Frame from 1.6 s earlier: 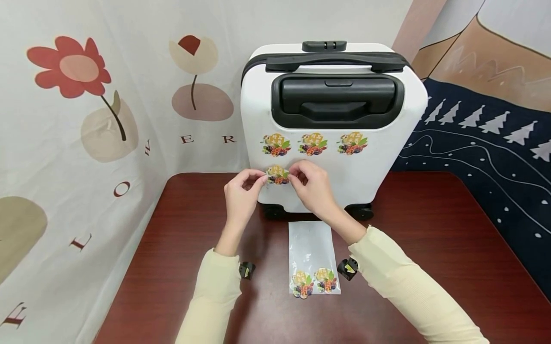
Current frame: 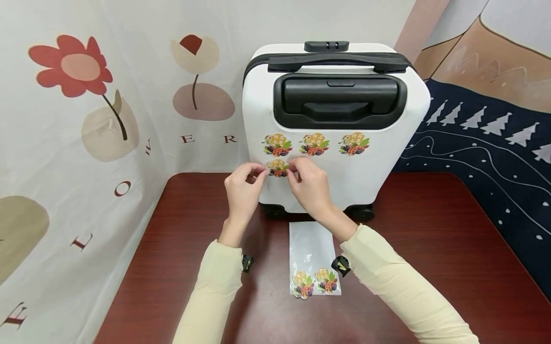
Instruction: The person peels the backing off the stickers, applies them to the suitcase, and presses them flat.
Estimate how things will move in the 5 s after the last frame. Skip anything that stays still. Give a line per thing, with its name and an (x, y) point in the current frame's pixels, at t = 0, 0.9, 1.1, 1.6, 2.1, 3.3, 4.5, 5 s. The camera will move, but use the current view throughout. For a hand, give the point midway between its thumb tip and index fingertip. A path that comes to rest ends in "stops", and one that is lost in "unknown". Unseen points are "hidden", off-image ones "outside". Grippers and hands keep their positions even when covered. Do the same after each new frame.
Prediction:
left hand: (259, 169) (258, 171) (261, 175) (260, 174) (259, 175) (261, 184) (273, 239) (277, 256)
right hand: (280, 169) (282, 170) (281, 170) (267, 170) (274, 182) (285, 183) (331, 238) (331, 252)

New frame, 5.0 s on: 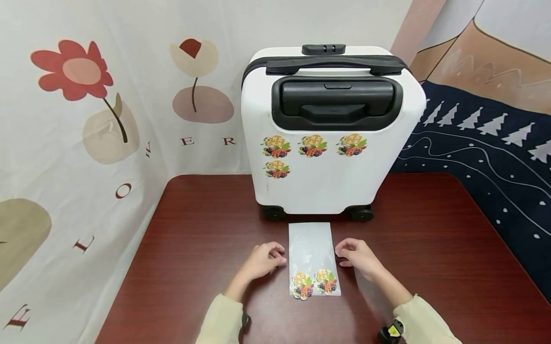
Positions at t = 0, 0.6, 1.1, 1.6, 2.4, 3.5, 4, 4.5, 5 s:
colorful fruit sticker: (302, 286) (302, 286) (301, 282) (298, 281) (302, 282) (299, 271) (299, 266) (301, 262) (306, 264)
colorful fruit sticker: (325, 282) (325, 282) (326, 275) (323, 279) (326, 279) (324, 271) (324, 262) (322, 254) (324, 263)
white sticker backing sheet: (313, 258) (313, 258) (312, 254) (312, 252) (316, 253) (313, 251) (314, 248) (310, 241) (311, 242)
left hand: (277, 257) (281, 260) (282, 257) (281, 255) (281, 257) (282, 251) (285, 256) (287, 253) (289, 254)
right hand: (330, 252) (329, 253) (328, 253) (330, 253) (330, 252) (333, 248) (335, 241) (322, 247) (309, 260)

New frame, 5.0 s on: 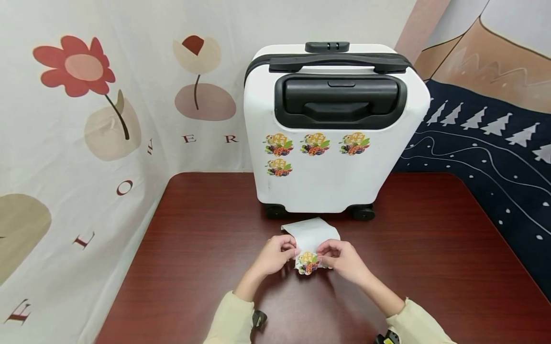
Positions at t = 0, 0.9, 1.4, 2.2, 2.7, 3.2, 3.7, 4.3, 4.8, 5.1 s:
colorful fruit sticker: (307, 263) (312, 262) (316, 258) (314, 251) (312, 249) (310, 247) (308, 229) (311, 187) (311, 173) (310, 170)
colorful fruit sticker: (325, 262) (324, 270) (322, 276) stops
white sticker backing sheet: (313, 241) (309, 246) (306, 253) stops
left hand: (291, 253) (287, 255) (278, 269) (294, 253) (293, 251) (290, 247) (287, 230) (290, 189) (290, 175) (290, 171)
right hand: (310, 258) (315, 258) (318, 254) (315, 247) (314, 246) (314, 243) (312, 230) (316, 187) (316, 173) (316, 172)

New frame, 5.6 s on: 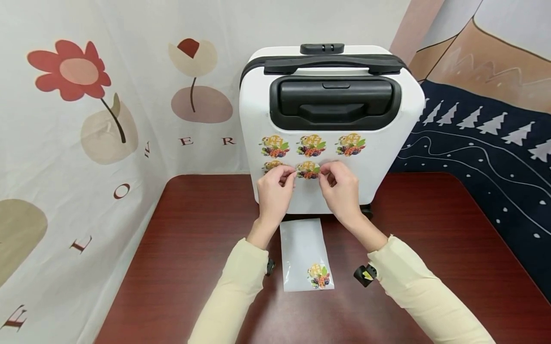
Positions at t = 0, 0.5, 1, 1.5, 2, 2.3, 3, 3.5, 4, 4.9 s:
right hand: (313, 172) (313, 172) (312, 172) (312, 172) (312, 171) (311, 171) (300, 174) stops

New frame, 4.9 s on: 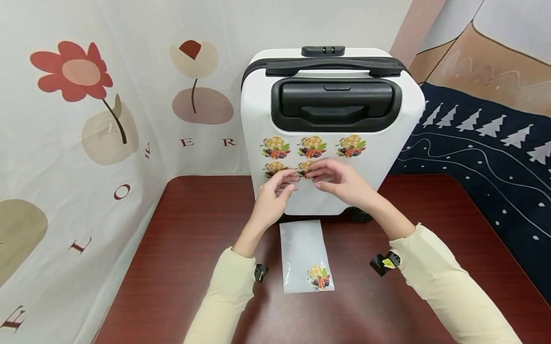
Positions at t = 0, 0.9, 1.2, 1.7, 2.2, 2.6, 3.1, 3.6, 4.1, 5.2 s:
left hand: (288, 179) (288, 179) (288, 179) (287, 187) (281, 219) (274, 237) (272, 254) (272, 259) stops
right hand: (304, 177) (309, 172) (314, 180) (317, 186) (321, 225) (324, 246) (324, 257) (321, 262) (321, 264) (321, 258)

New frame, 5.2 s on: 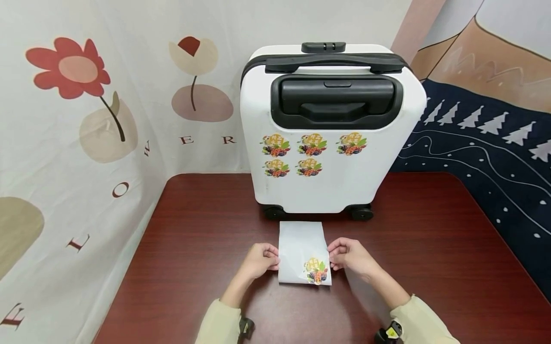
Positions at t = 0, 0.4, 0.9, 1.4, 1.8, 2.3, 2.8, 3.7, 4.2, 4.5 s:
colorful fruit sticker: (316, 270) (317, 267) (316, 260) (317, 257) (318, 255) (320, 256) stops
left hand: (272, 259) (273, 256) (272, 249) (272, 247) (273, 247) (275, 247) (275, 250) (274, 253) (273, 260) (270, 268)
right hand: (321, 256) (322, 253) (323, 246) (325, 243) (322, 242) (321, 250) (320, 253) stops

